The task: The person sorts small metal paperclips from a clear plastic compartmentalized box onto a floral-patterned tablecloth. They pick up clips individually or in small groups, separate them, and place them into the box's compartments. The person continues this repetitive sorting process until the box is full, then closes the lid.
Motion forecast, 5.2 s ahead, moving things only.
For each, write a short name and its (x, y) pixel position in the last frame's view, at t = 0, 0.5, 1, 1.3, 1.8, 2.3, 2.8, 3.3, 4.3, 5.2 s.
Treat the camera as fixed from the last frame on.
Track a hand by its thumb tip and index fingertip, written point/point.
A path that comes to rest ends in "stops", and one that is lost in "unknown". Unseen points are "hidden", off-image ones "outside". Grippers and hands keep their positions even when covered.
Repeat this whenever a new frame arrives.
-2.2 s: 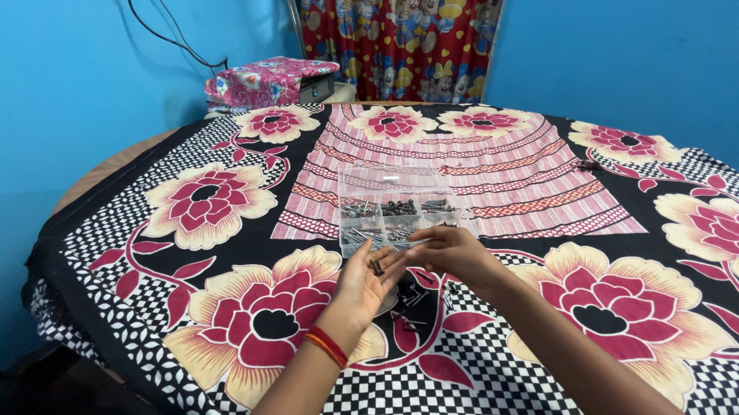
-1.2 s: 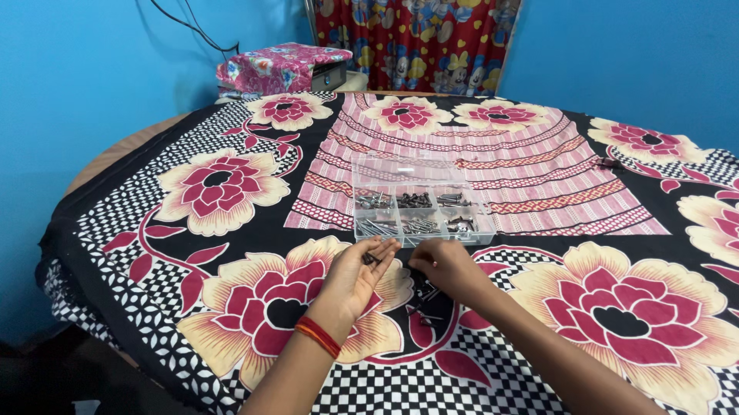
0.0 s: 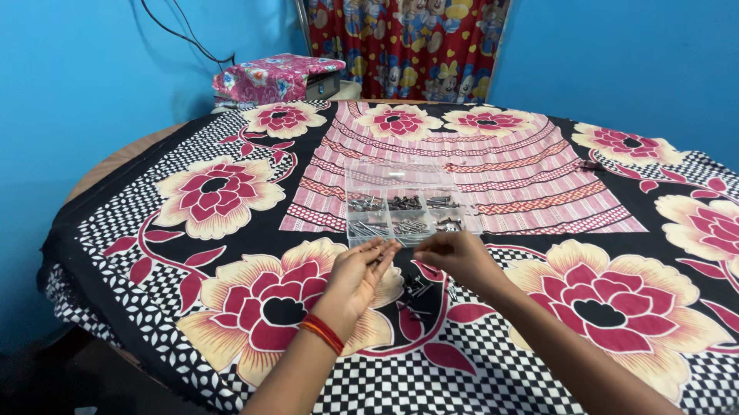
left hand: (376, 247)/(382, 241) (372, 236)/(379, 239) (371, 237)/(378, 240) (367, 237)/(376, 240) (369, 236)/(387, 245) (375, 248)/(382, 244) (374, 249)/(383, 245) (353, 237)/(383, 247) (373, 256)/(375, 242) (356, 243)/(383, 251)
right hand: (418, 258)/(416, 254) (414, 284)/(407, 278) (418, 259)/(413, 257) (431, 243)/(423, 231) (425, 247)/(420, 233) (410, 252)/(411, 250) (415, 277)/(411, 264) (434, 248)/(420, 249) (427, 304)/(425, 295) (433, 280)/(427, 266)

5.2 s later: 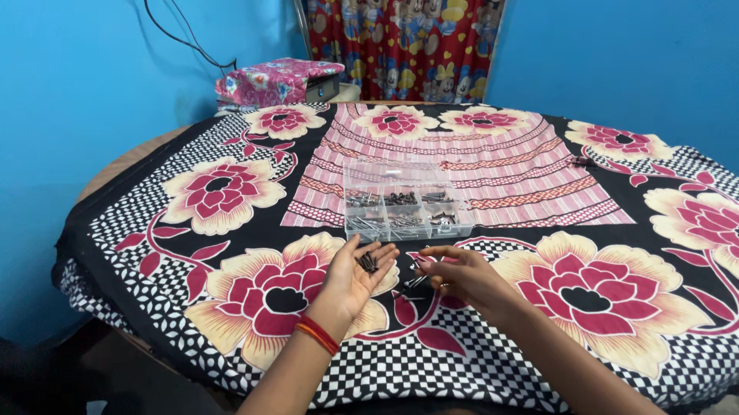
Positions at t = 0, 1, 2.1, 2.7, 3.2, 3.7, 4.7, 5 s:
bunch of short black screws: (366, 263) (358, 258) (399, 247) (418, 251) (423, 258) (443, 245) (408, 261) (434, 244)
left hand: (354, 235)/(380, 243) (355, 239)/(369, 240) (364, 224)/(406, 222) (365, 224)/(407, 207) (361, 214)/(412, 200) (332, 224)/(376, 219) (377, 253)/(406, 234) (400, 213)/(439, 212)
right hand: (426, 267)/(421, 256) (403, 293)/(400, 284) (423, 214)/(419, 216) (454, 228)/(410, 232) (457, 228)/(410, 232) (444, 227)/(430, 231) (467, 209)/(414, 207) (464, 228)/(430, 225)

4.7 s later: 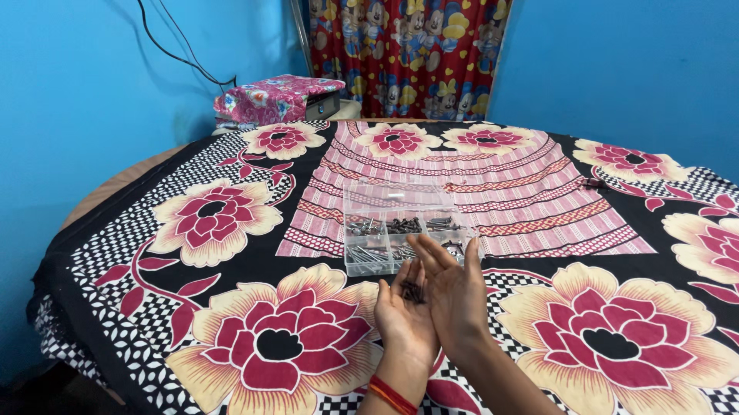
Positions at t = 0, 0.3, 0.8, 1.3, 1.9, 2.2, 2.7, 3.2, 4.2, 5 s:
bunch of short black screws: (412, 293) (441, 273) (476, 236) (450, 247) hidden hidden hidden hidden hidden hidden
bunch of long metal screws: hidden hidden hidden (428, 324) (428, 324) (428, 324) (428, 324) (425, 318) (420, 306) (394, 304)
left hand: (378, 285)/(410, 265) (403, 241)/(445, 240) (389, 199)/(431, 190) (363, 200)/(376, 209) (379, 254)/(357, 227) (384, 265)/(368, 236) (395, 261)/(391, 240) (424, 308)/(422, 297) (416, 294)/(410, 278) (388, 278)/(406, 288)
right hand: (478, 242)/(419, 237) (473, 257)/(436, 253) (484, 222)/(476, 213) (480, 197)/(455, 208) (466, 310)/(467, 305) (471, 319)/(474, 310) (472, 244)/(473, 235) (448, 318)/(443, 310) (460, 295)/(444, 279) (424, 287)/(420, 280)

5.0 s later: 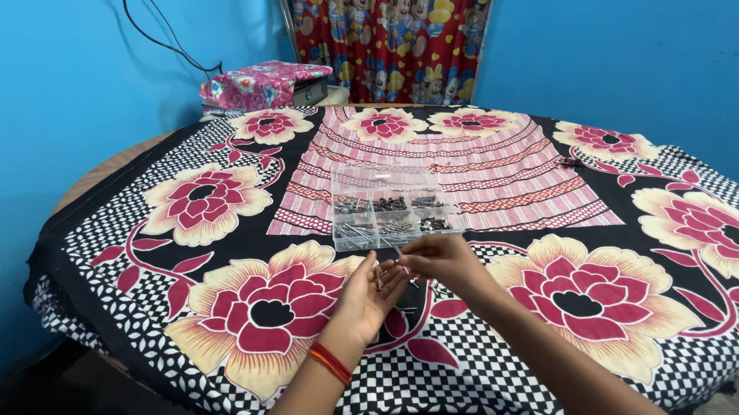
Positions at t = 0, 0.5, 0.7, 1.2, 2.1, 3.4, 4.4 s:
bunch of long metal screws: (379, 278) (354, 268) (355, 272) (359, 275) (367, 272) (385, 271) (411, 277)
left hand: (373, 254)/(389, 264) (346, 249)/(358, 256) (357, 258)/(359, 254) (359, 261)/(368, 255) (356, 248)/(376, 255) (386, 262)/(394, 253) (347, 231)/(400, 218)
right hand: (406, 260)/(402, 254) (408, 301)/(402, 296) (406, 313)/(403, 307) (429, 276)/(415, 267) (414, 270)/(417, 267) (440, 236)/(419, 245) (441, 253)/(403, 243)

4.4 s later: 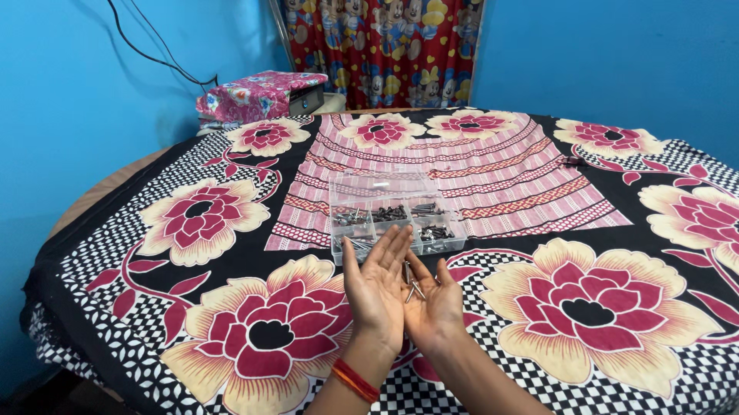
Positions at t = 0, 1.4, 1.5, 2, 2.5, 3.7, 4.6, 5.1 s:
bunch of small white-headed pins: hidden hidden hidden hidden (402, 286) (369, 275) (392, 286) (386, 291)
left hand: (342, 243)/(398, 227) (356, 222)/(368, 223) (384, 253)/(390, 249) (399, 301)/(397, 296) (399, 281)/(407, 278) (366, 263)/(375, 263) (379, 265)/(398, 273) (374, 266)/(397, 275)
right hand: (443, 261)/(403, 251) (418, 207)/(402, 225) (416, 253)/(413, 255) (437, 300)/(433, 291) (458, 274)/(447, 271) (410, 334)/(404, 324) (430, 276)/(426, 268) (434, 283)/(433, 276)

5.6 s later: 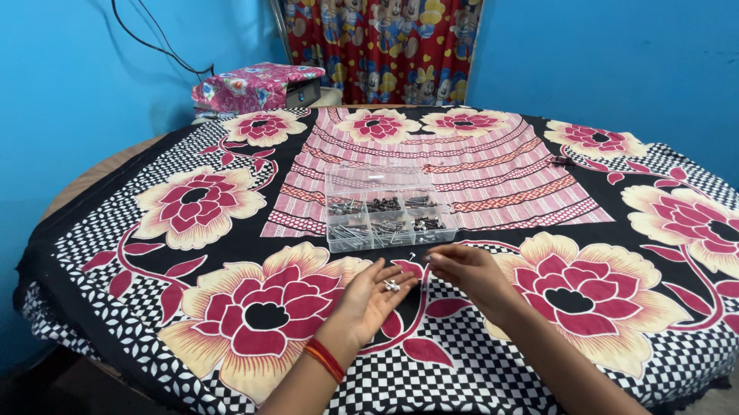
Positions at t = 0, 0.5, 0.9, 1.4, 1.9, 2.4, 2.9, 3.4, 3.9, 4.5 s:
bunch of small white-headed pins: (390, 286) (375, 279) (378, 273) (384, 253) (389, 250) (400, 260) (405, 253) (388, 264) (392, 251) (430, 241)
left hand: (380, 259)/(400, 269) (364, 257)/(384, 262) (366, 248)/(388, 253) (362, 230)/(387, 231) (343, 239)/(386, 224) (338, 236)/(381, 216) (331, 245)/(372, 220) (340, 245)/(388, 232) (347, 221)/(397, 213) (338, 199)/(392, 195)
right hand: (438, 256)/(429, 255) (420, 292)/(416, 283) (419, 260)/(416, 259) (407, 232)/(408, 231) (434, 228)/(408, 224) (434, 241)/(395, 230) (448, 234)/(402, 222) (449, 214)/(396, 206) (451, 233)/(410, 223) (460, 226)/(427, 214)

